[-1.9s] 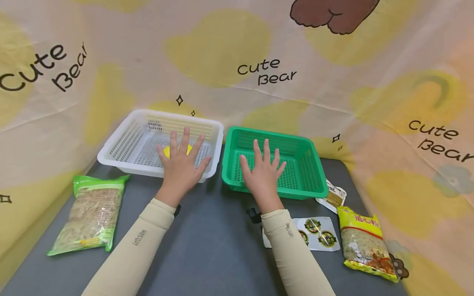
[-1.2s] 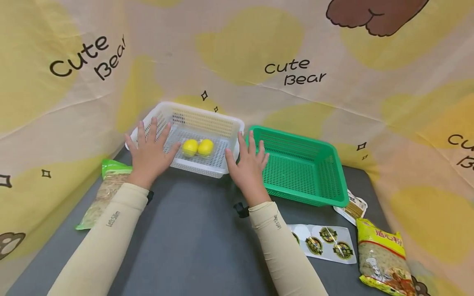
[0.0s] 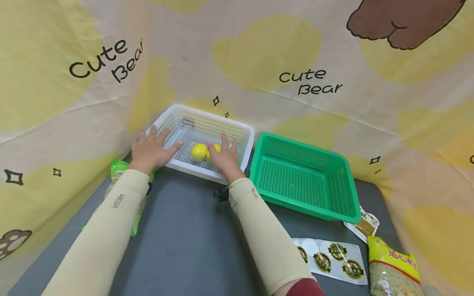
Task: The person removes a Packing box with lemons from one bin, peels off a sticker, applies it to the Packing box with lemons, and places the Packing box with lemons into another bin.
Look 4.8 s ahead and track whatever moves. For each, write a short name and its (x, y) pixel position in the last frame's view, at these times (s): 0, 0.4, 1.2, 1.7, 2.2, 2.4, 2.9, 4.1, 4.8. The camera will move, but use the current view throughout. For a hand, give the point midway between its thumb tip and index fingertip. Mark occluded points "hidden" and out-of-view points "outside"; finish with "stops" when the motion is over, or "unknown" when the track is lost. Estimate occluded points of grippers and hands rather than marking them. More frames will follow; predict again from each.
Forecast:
clear plastic box with two lemons: (204, 152) (204, 152) (204, 151) (204, 150) (202, 145) (202, 143) (208, 132) (251, 205) (241, 223)
right hand: (214, 137) (211, 140) (214, 141) (217, 140) (220, 140) (223, 138) (228, 127) (274, 202) (260, 222)

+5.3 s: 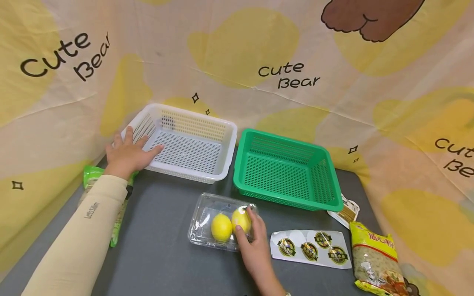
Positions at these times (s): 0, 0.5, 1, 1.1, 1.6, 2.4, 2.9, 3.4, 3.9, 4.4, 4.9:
right hand: (239, 217) (234, 218) (233, 219) (233, 219) (233, 219) (233, 219) (243, 216) (305, 238) (307, 248) stops

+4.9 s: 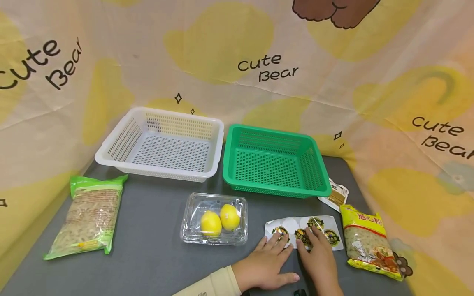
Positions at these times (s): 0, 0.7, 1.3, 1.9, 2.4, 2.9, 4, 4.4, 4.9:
round black and gold sticker: (302, 237) (302, 237) (301, 236) (302, 237) (303, 237) (304, 238) (308, 241) (312, 238) (293, 235)
right hand: (301, 235) (300, 235) (304, 235) (307, 235) (307, 235) (308, 235) (311, 238) (316, 235) (297, 229)

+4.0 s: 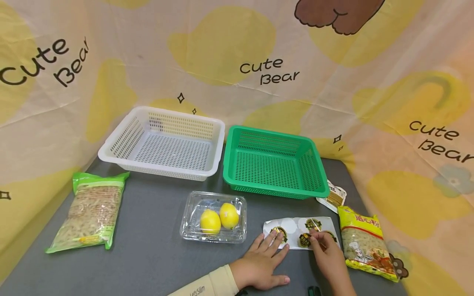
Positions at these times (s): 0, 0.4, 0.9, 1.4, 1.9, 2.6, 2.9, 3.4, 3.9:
round black and gold sticker: (306, 240) (309, 237) (291, 233) (241, 231) (221, 218) (217, 216) stops
right hand: (309, 238) (313, 235) (295, 228) (245, 227) (224, 215) (217, 217) (218, 218) (212, 226) (208, 232)

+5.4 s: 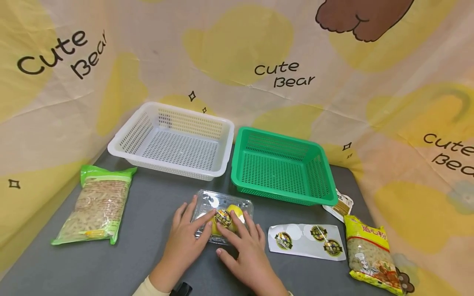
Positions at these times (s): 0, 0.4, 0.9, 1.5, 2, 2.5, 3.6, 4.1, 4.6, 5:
right hand: (214, 238) (217, 244) (227, 247) (252, 237) (278, 221) (313, 194) (321, 177) stops

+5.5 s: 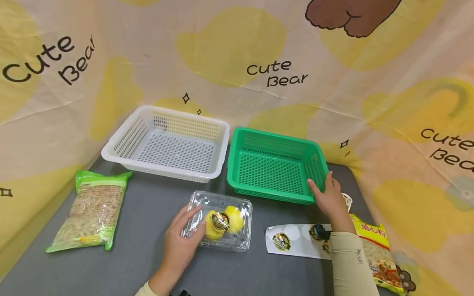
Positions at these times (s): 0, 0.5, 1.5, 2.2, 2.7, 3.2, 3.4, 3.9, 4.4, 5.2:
clear plastic box with two lemons: (218, 221) (226, 214) (269, 165) (277, 164) (275, 167) (275, 168) (276, 169) stops
round black and gold sticker: (220, 221) (226, 214) (271, 164) (280, 160) (280, 164) (279, 164) stops
left hand: (201, 216) (206, 210) (253, 156) (267, 152) (268, 155) (266, 157) (265, 159) (263, 160) (265, 157) (279, 163)

